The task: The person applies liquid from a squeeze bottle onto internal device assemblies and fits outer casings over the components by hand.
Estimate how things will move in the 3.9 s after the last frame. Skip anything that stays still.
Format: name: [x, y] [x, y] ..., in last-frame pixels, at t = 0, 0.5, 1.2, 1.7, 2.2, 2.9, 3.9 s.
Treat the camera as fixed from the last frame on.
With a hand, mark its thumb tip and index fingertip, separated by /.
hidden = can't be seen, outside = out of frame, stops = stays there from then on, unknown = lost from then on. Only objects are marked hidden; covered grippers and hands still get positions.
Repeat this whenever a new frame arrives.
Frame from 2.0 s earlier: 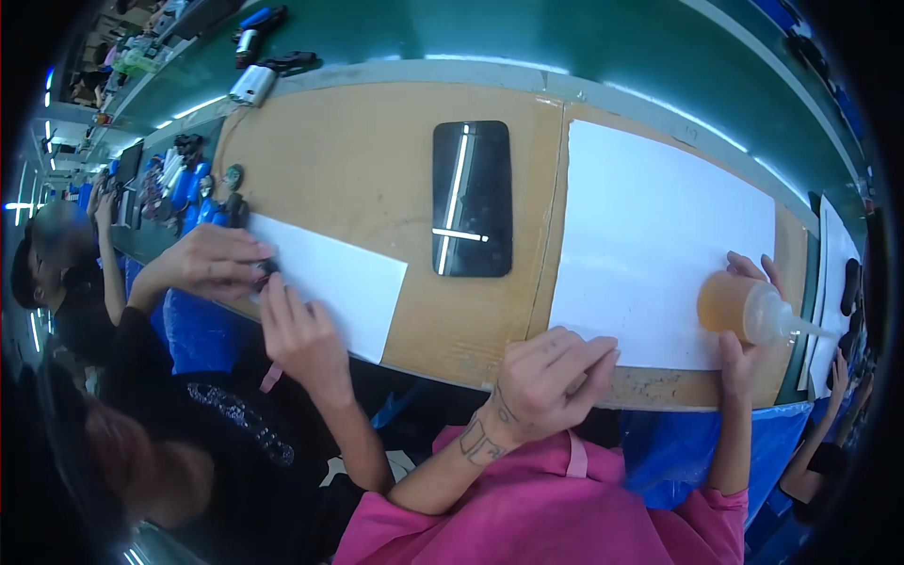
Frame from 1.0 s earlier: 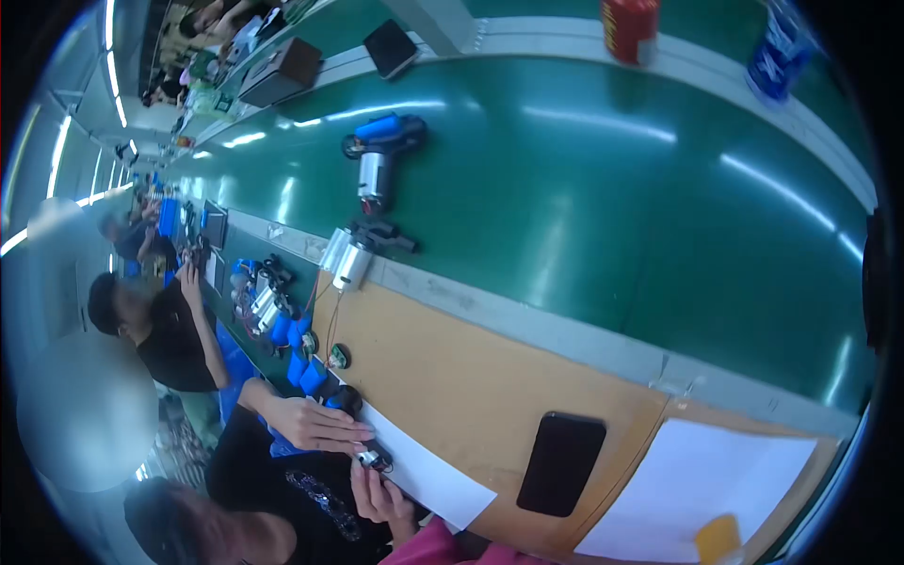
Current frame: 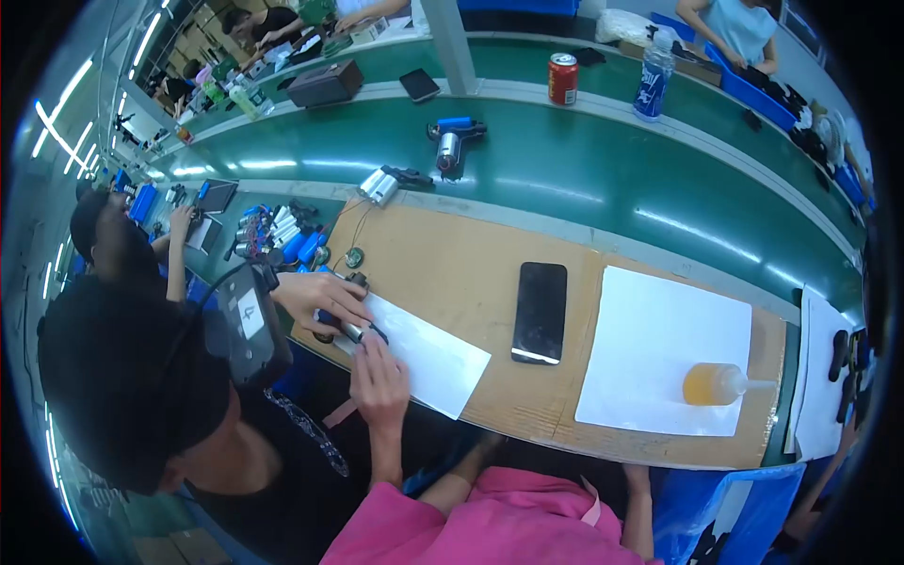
squeeze bottle of amber liquid: [715, 384] [715, 384] [706, 383] [705, 386] [736, 370] [736, 371] [706, 398]
motor assembly with blue battery: [452, 141] [452, 141] [452, 141] [465, 137] [543, 306] [624, 360] [583, 383]
left hand: [504, 426]/[503, 424] [510, 425]/[508, 417] [583, 287]/[575, 275] [545, 170]/[529, 136] [623, 372]/[622, 327] [596, 410]/[597, 376] [592, 406]/[598, 376]
right hand: [620, 446]/[632, 431] [712, 479]/[727, 442] [687, 406]/[709, 367] [687, 404]/[710, 366] [739, 370]/[728, 358] [743, 388]/[728, 363] [725, 416]/[708, 372]

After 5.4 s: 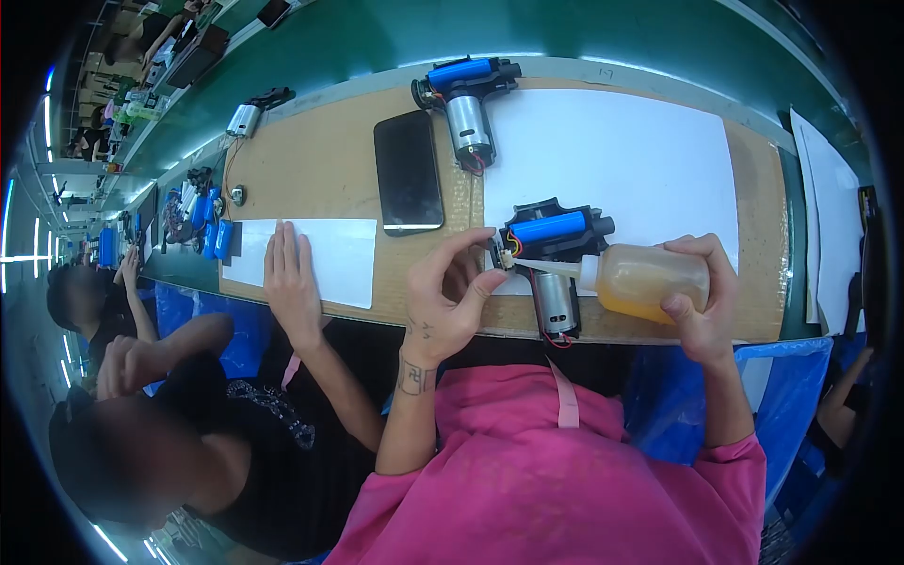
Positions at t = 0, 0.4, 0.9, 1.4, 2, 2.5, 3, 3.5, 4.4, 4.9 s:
squeeze bottle of amber liquid: [643, 280] [642, 275] [652, 271] [646, 274] [743, 220] [697, 257] [680, 260] stops
motor assembly with blue battery: [551, 254] [551, 255] [551, 255] [551, 253] [550, 255] [555, 255] [561, 254] [533, 245] [574, 253] [575, 251]
black plastic outer casing: hidden hidden hidden hidden hidden hidden hidden hidden [761, 416] [607, 377]
left hand: [503, 273]/[488, 233] [502, 273]/[487, 233] [502, 272]/[486, 234] [504, 275]/[489, 234] [504, 275]/[487, 232] [503, 276]/[495, 231] [510, 272]/[507, 232] [484, 263]/[474, 227] [523, 269]/[517, 230] [523, 270]/[520, 220]
right hand: [658, 302]/[672, 251] [659, 294]/[668, 247] [675, 283]/[672, 239] [667, 284]/[663, 241] [767, 231]/[717, 194] [672, 286]/[702, 211] [650, 293]/[685, 228] [697, 289]/[722, 243] [779, 415]/[773, 408] [610, 463]/[606, 340]

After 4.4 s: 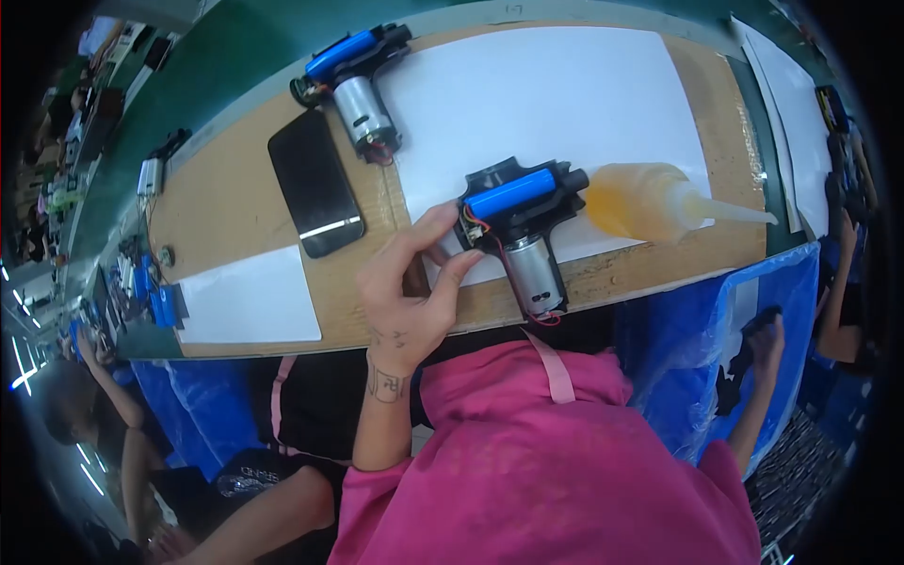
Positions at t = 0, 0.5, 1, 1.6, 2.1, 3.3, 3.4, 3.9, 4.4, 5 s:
motor assembly with blue battery: [520, 223] [520, 221] [471, 226] [471, 229] [469, 224] hidden hidden hidden hidden hidden
black plastic outer casing: [760, 328] [587, 397] [488, 286] [469, 238] [475, 249] [491, 463] [493, 457] [436, 530] [477, 461] [478, 338]
left hand: [466, 256]/[446, 215] [466, 258]/[447, 203] [461, 249]/[452, 203] [457, 251]/[451, 202] [459, 249]/[452, 202] [569, 404]/[561, 378] [565, 406]/[559, 384] [440, 370]/[495, 318] [433, 310]/[540, 318] [505, 342]/[485, 314]
right hand: [779, 324]/[770, 316] [614, 449]/[579, 335] [572, 306]/[475, 200] [566, 296]/[475, 199] [564, 277]/[469, 196] [460, 364]/[475, 383] [469, 354]/[478, 370] [479, 494]/[438, 447] [489, 374]/[463, 352] outside

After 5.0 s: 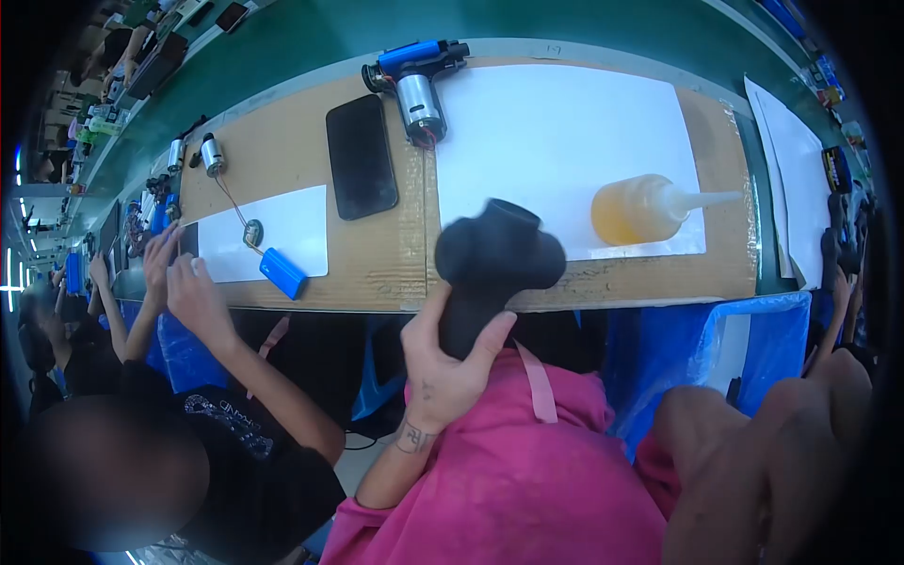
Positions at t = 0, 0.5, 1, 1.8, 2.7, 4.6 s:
squeeze bottle of amber liquid: [638, 210] [638, 210] [638, 210] [638, 210] [631, 202] [605, 245]
motor assembly with blue battery: [415, 83] [415, 83] [415, 83] [404, 61] [507, 220] hidden
black plastic outer casing: [492, 268] [525, 294] [519, 310] [764, 213] stops
left hand: [508, 306]/[491, 286] [517, 327]/[481, 281] [476, 344]/[477, 307] [450, 114]/[419, 69] [470, 257]/[463, 205] unknown
right hand: [565, 521]/[555, 485] [610, 516]/[615, 454] [635, 401]/[659, 288] [788, 206]/[778, 204] [604, 244]/[623, 175] [623, 270]/[628, 211]

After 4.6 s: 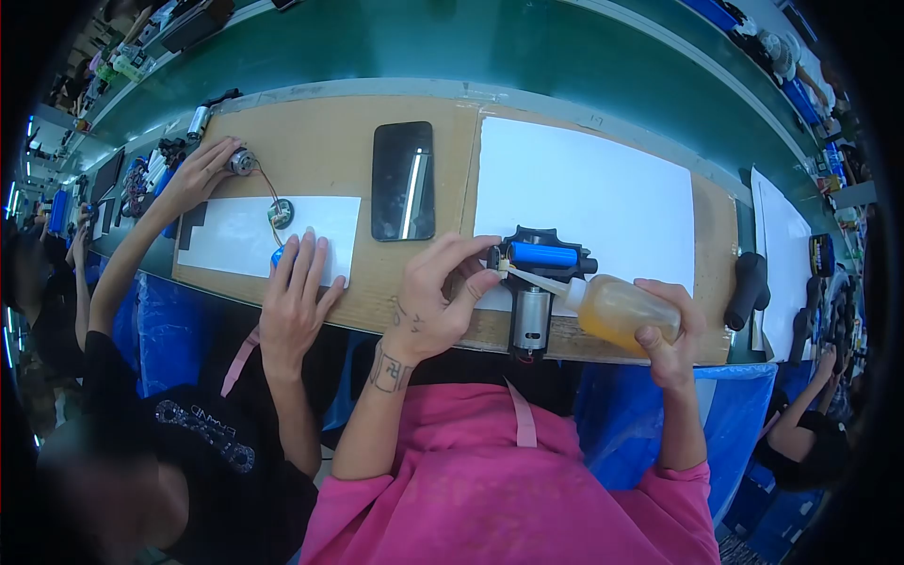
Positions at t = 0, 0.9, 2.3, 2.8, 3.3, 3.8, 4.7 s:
squeeze bottle of amber liquid: [624, 312] [625, 311] [656, 288] stops
motor assembly with blue battery: hidden [538, 276] [530, 275] [510, 268] [539, 274] [545, 280] [513, 263]
black plastic outer casing: hidden hidden hidden [684, 459] [688, 427] [749, 432] [546, 289]
right hand: [632, 334]/[640, 283] [640, 330]/[640, 281] [648, 314]/[673, 272] [700, 440]/[699, 461] [679, 418]/[704, 431] [761, 433]/[756, 414] [558, 357]/[538, 235]

